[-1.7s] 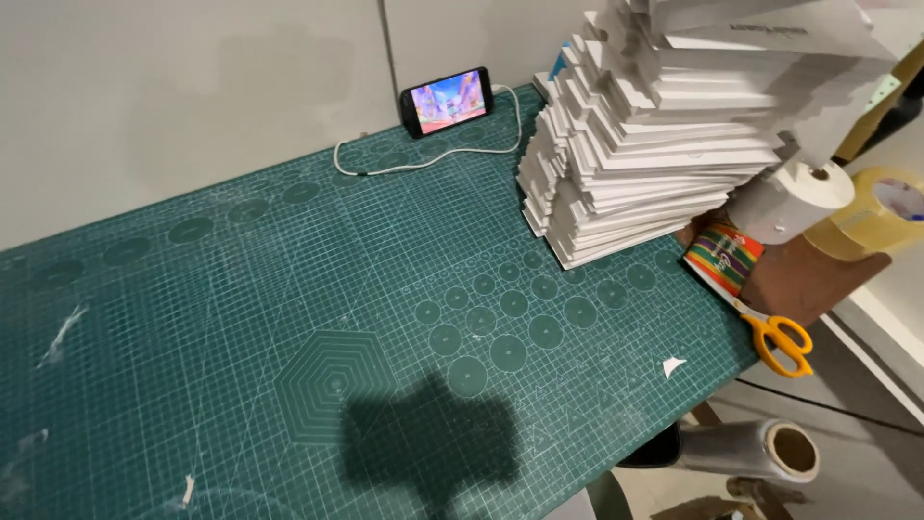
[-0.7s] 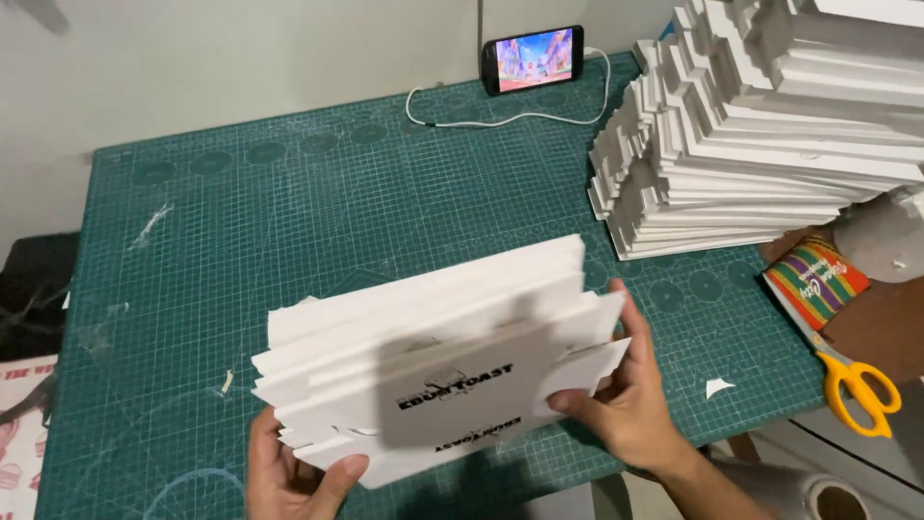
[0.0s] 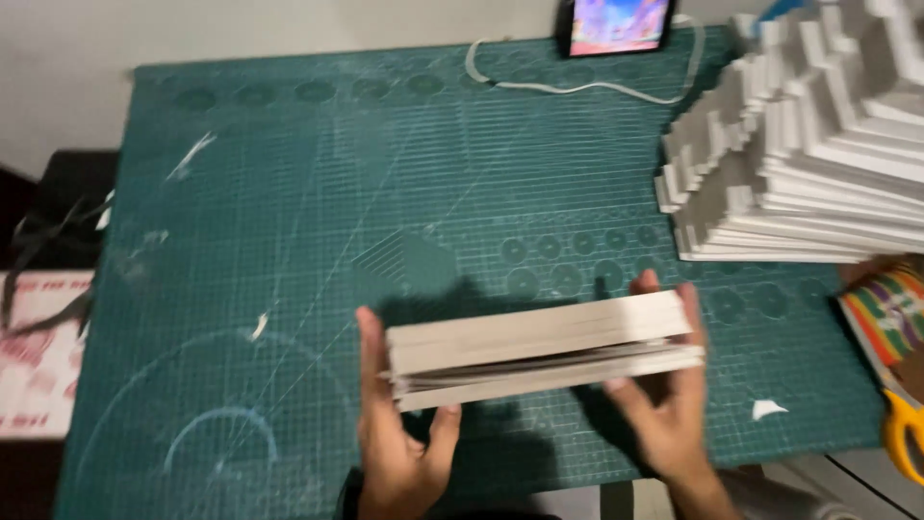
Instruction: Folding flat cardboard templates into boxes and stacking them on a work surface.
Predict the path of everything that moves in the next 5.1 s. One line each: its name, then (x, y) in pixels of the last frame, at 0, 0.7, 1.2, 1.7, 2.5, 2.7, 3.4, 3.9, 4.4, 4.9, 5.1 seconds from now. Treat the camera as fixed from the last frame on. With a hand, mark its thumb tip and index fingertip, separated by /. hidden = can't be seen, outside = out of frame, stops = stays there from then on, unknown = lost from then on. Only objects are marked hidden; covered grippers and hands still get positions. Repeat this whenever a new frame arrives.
bundle of white cardboard templates: (537, 351) (577, 336) (540, 327) (537, 363) (526, 355) (518, 349) (526, 362) (545, 356) outside outside outside
left hand: (451, 394)/(369, 327) (429, 409)/(379, 339) (417, 338)/(443, 307) (423, 347)/(412, 261) (456, 412)/(362, 346) (456, 407)/(364, 338) (464, 419)/(415, 342) (415, 365)/(449, 346) (382, 518)/outside outside outside
right hand: (610, 379)/(683, 291) (618, 363)/(663, 298) (624, 391)/(707, 344) (640, 448)/(671, 412) (605, 385)/(687, 296) (610, 383)/(678, 295) (621, 385)/(677, 311) (745, 431)/(729, 318) outside outside outside

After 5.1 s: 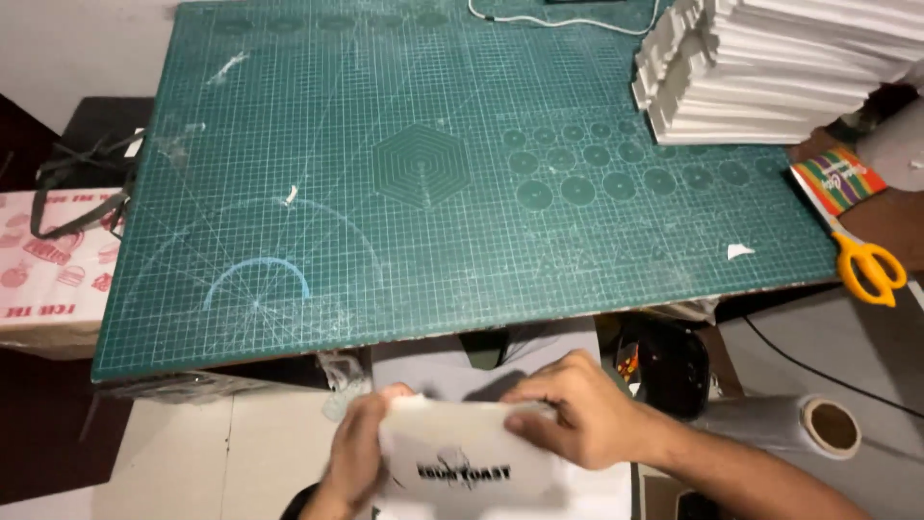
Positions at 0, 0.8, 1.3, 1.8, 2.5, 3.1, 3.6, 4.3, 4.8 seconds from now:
bundle of white cardboard templates: (484, 465) (475, 485) (482, 508) (507, 516) outside (474, 423) (460, 377) (476, 495) outside
left hand: (386, 390)/(418, 407) (413, 418)/(421, 440) (412, 422)/(410, 450) outside/(433, 517) (585, 350)/(565, 327) (422, 407)/(418, 430) unknown
right hand: (506, 420)/(501, 417) (471, 442)/(468, 433) (481, 477)/(474, 452) (507, 471)/(492, 445) (485, 493)/(469, 450) (467, 434)/(465, 425) (461, 386)/(451, 391) (533, 393)/(474, 390) outside/(479, 480)

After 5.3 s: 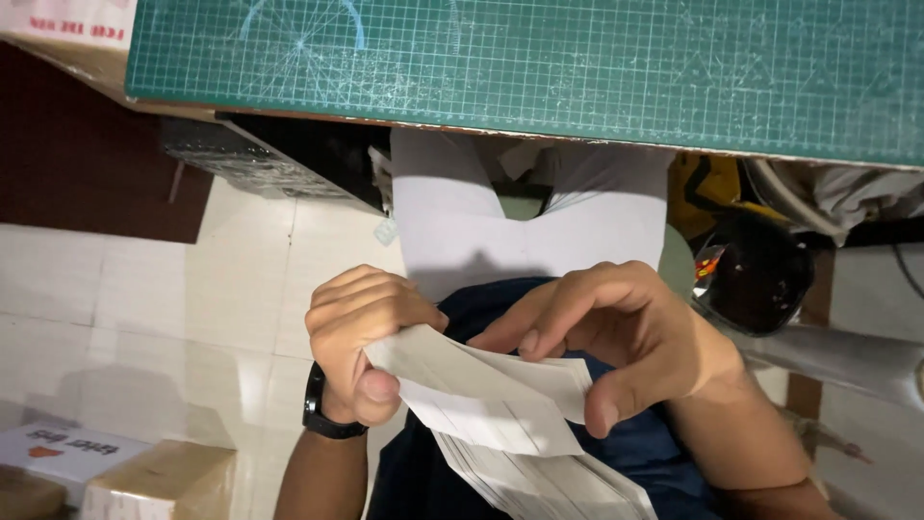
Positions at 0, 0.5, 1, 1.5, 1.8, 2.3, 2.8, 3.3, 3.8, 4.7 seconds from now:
bundle of white cardboard templates: (498, 419) (515, 375) (549, 356) (547, 373) (526, 375) (518, 383) (506, 374) (467, 437) (482, 437) (504, 427)
left hand: (377, 378)/(431, 336) (417, 312)/(456, 297) (464, 273)/(496, 271) (484, 279)/(522, 270) (454, 282)/(503, 274) (435, 294)/(492, 279) (412, 329)/(470, 299) (359, 410)/(423, 335) (365, 405)/(425, 335) (413, 368)/(464, 324)
right hand: (595, 424)/(532, 350) (620, 395)/(568, 318) (625, 351)/(626, 312) (602, 445)/(644, 359) (585, 439)/(627, 359) (583, 431)/(614, 362) (574, 455)/(569, 343) (514, 465)/(513, 371) (530, 454)/(525, 372) (562, 479)/(564, 380)

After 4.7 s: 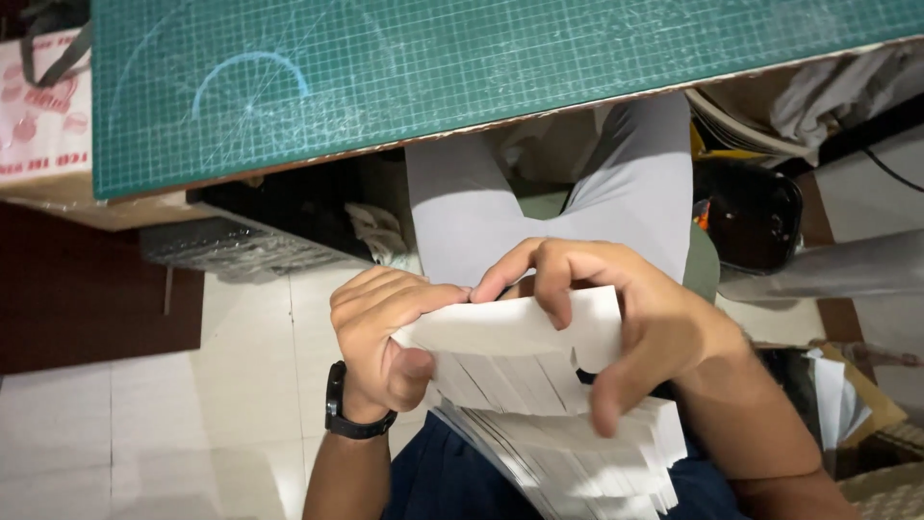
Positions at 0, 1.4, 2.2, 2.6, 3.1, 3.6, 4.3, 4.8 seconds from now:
bundle of white cardboard templates: (527, 390) (527, 321) (601, 147) (575, 150) (527, 239) (559, 279) (562, 344) (542, 339)
left hand: (417, 352)/(463, 313) (440, 266)/(490, 243) (515, 98)/(540, 137) (487, 135)/(521, 141) (421, 237)/(472, 205) (450, 274)/(500, 223) (468, 370)/(494, 274) (467, 367)/(493, 263)
right hand: (596, 414)/(571, 325) (582, 336)/(586, 275) (641, 152)/(628, 89) (652, 143)/(612, 119) (589, 229)/(557, 186) (628, 291)/(602, 224) (597, 301)/(554, 268) (596, 355)/(599, 289)

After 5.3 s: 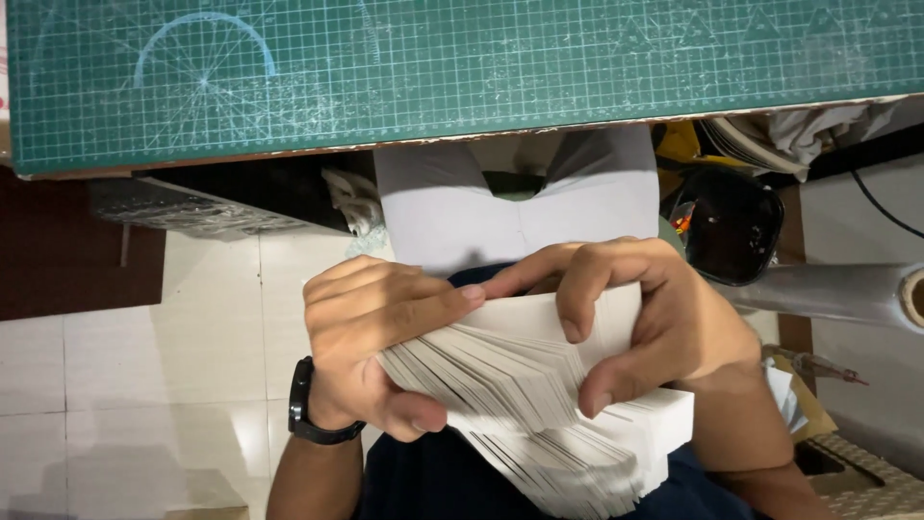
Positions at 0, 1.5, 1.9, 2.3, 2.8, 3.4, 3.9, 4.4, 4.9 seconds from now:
bundle of white cardboard templates: (527, 393) (529, 398) (532, 400) (529, 397) (529, 400) (532, 395) (534, 396) (481, 411) (424, 427)
batch of white printed cardboard templates: hidden hidden hidden hidden hidden hidden hidden (532, 358) outside
left hand: (436, 423)/(474, 299) (443, 425)/(481, 303) (443, 426)/(481, 303) (445, 421)/(480, 300) (449, 420)/(484, 296) (446, 419)/(484, 300) (433, 426)/(489, 332) (311, 363)/(309, 349) (370, 453)/(414, 361)
right hand: (580, 404)/(585, 340) (575, 406)/(584, 335) (577, 407)/(587, 336) (572, 386)/(584, 329) (581, 432)/(567, 333) (575, 403)/(568, 335) (567, 346)/(564, 327) (587, 284)/(585, 265) outside

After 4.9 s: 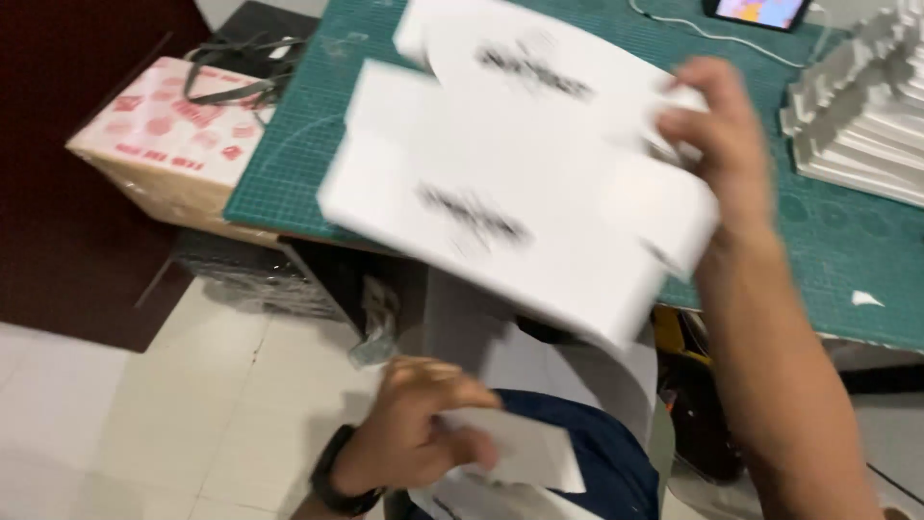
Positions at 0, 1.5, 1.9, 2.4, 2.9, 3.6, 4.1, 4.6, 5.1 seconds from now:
bundle of white cardboard templates: (513, 462) (549, 462) (546, 459) (533, 458) (537, 457) (546, 441) (553, 460) stops
batch of white printed cardboard templates: (513, 159) (453, 131) stops
left hand: (491, 459)/(496, 418) (527, 405)/(505, 400) (520, 395)/(505, 387) (498, 408)/(494, 397) (492, 409)/(489, 402) (504, 418)/(520, 379) (507, 423)/(531, 377) stops
right hand: (660, 133)/(679, 96) (563, 437)/(545, 400) (595, 448)/(539, 383) (582, 458)/(536, 398) (579, 460)/(536, 399) (596, 438)/(580, 416) (591, 464)/(589, 411) (587, 457)/(587, 412) (602, 450)/(577, 424)

